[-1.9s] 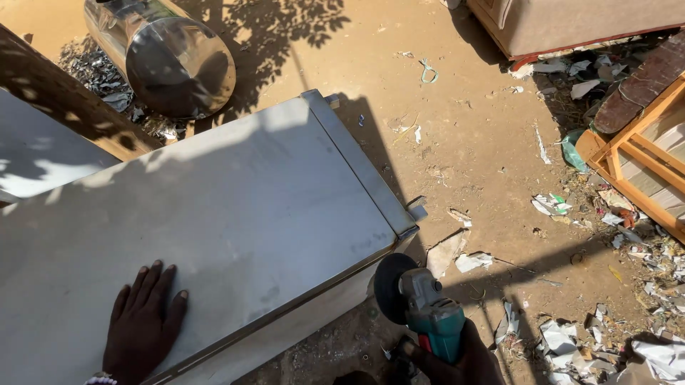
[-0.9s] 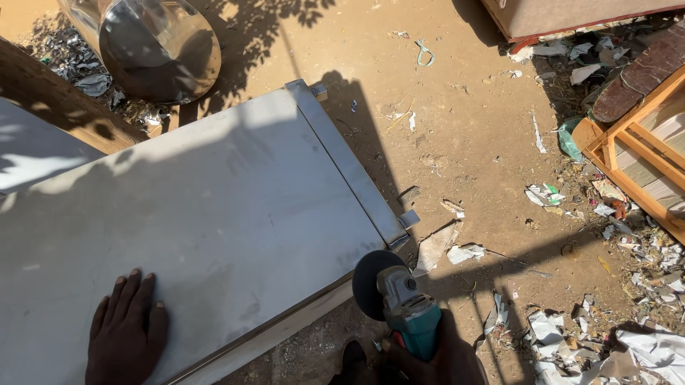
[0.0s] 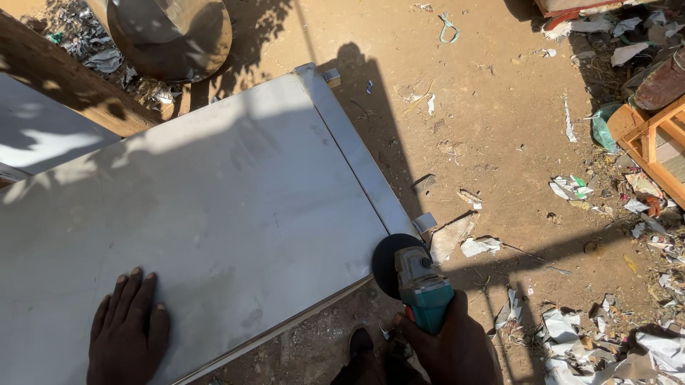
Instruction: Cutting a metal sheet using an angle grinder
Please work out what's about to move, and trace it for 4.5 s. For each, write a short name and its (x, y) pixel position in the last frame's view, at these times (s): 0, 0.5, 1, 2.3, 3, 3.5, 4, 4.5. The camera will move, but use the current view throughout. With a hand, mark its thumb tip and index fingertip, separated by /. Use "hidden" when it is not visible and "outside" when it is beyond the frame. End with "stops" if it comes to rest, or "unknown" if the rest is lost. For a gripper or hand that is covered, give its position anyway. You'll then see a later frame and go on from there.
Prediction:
teal angle grinder with black disc: (422, 289) (416, 282) (420, 289) (410, 274) (419, 284) (422, 280) (405, 288) (408, 273)
left hand: (157, 309)/(151, 274) (155, 310)/(149, 275) (158, 304)/(151, 269) (242, 336)/(210, 286) (250, 337)/(216, 282) (252, 339)/(215, 285) (251, 336)/(215, 283) (245, 338)/(212, 286)
right hand: (390, 318)/(433, 313) (394, 314)/(434, 307) (399, 318)/(436, 310) (394, 311)/(430, 290) (397, 325)/(437, 292) (401, 320)/(439, 287) (386, 327)/(422, 294) (397, 313)/(426, 285)

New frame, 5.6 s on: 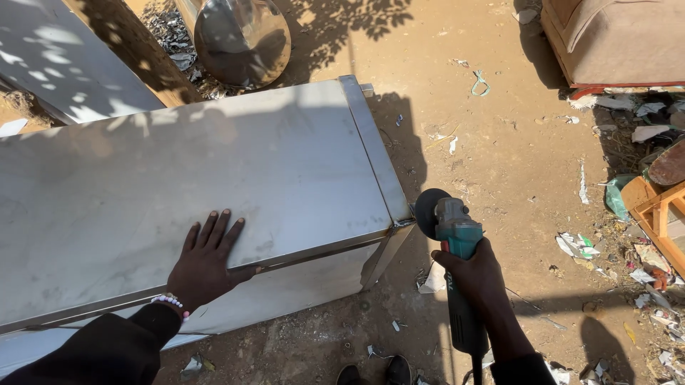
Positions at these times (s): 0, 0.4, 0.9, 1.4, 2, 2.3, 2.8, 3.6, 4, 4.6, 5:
teal angle grinder with black disc: (458, 233) (441, 217) (431, 220) (433, 216) (437, 216) (437, 219) (428, 225) (434, 223) (436, 222) (438, 217) (434, 216)
right hand: (430, 256)/(467, 247) (418, 236)/(456, 235) (419, 243)/(448, 238) (420, 240)/(450, 235) (422, 238)/(450, 234) (421, 242)/(450, 237) (411, 243)/(440, 245) (410, 242)/(444, 244) (414, 242)/(447, 243) (419, 239)/(449, 239) (419, 239)/(447, 239)

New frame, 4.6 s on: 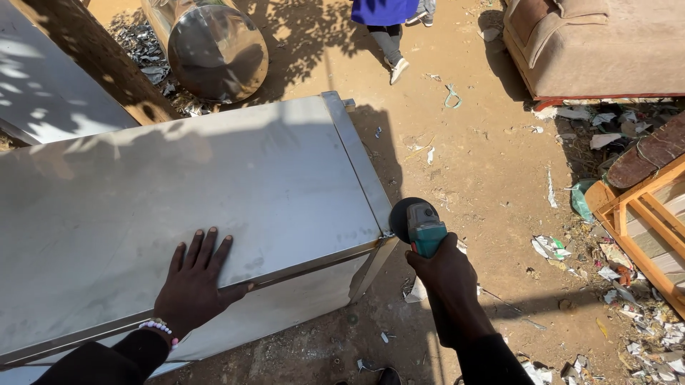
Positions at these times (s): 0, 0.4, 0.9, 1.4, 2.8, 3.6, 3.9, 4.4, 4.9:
teal angle grinder with black disc: (426, 232) (422, 231) (422, 229) (423, 231) (411, 233) (448, 230) (428, 227) (419, 231) (419, 226)
right hand: (409, 254)/(438, 253) (409, 254)/(435, 253) (408, 251)/(436, 249) (410, 254)/(437, 248) (398, 250)/(425, 251) (428, 251)/(461, 250) (414, 247)/(442, 247) (406, 251)/(433, 250) (406, 248)/(434, 244)

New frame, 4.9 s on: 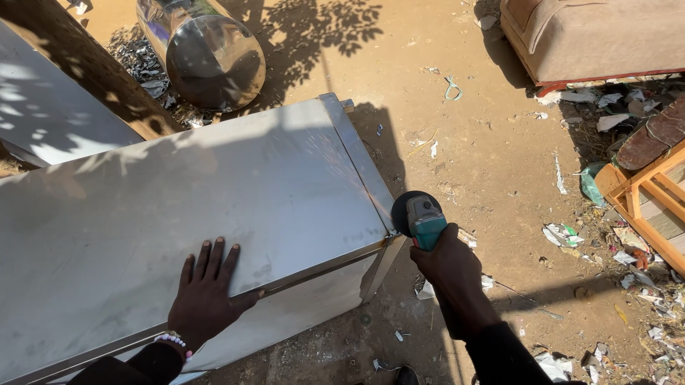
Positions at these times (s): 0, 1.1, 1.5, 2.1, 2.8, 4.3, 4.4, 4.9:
teal angle grinder with black disc: (426, 226) (420, 234) (424, 228) (409, 234) (436, 226) (426, 227) (429, 224) (422, 229)
left hand: (260, 295)/(236, 245) (260, 295)/(236, 246) (257, 294)/(233, 246) (259, 295)/(233, 245) (260, 300)/(254, 247) (275, 289)/(267, 237) stops
right hand: (415, 249)/(443, 243) (408, 255)/(435, 249) (412, 254)/(440, 246) (396, 260)/(424, 252) (427, 253)/(454, 243) (416, 251)/(444, 245) (418, 249)/(447, 243) (412, 252)/(440, 247)

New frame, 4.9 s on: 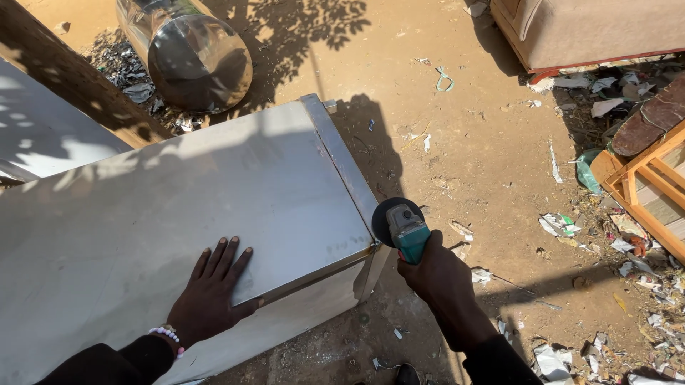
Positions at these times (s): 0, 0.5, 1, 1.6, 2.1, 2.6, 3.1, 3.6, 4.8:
teal angle grinder with black disc: (409, 234) (412, 234) (412, 237) (409, 238) (421, 230) (385, 266) (384, 258) (389, 254) (392, 259)
right hand: (399, 258)/(429, 252) (405, 257)/(432, 251) (401, 261)/(430, 254) (399, 262)/(428, 258) (415, 259)/(440, 247) (373, 299)/(401, 284) (369, 288)/(399, 271) (374, 285)/(406, 270) (380, 291)/(407, 277)

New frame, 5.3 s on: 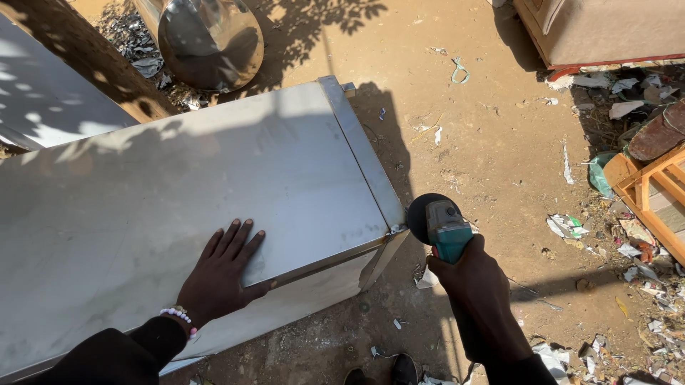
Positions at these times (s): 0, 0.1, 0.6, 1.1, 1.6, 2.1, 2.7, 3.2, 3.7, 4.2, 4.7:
teal angle grinder with black disc: (448, 233) (441, 231) (426, 232) (430, 224) (424, 225) (427, 222) (416, 231) (447, 221) (435, 226) (446, 222) (443, 227)
right hand: (432, 256)/(464, 256) (427, 253)/(459, 252) (412, 255)/(444, 251) (418, 248)/(447, 244) (412, 249)/(444, 244) (415, 246)/(445, 242) (406, 255)/(435, 249) (429, 244)/(464, 240) (422, 247)/(454, 243) (435, 246)/(468, 241) (431, 252)/(463, 247)

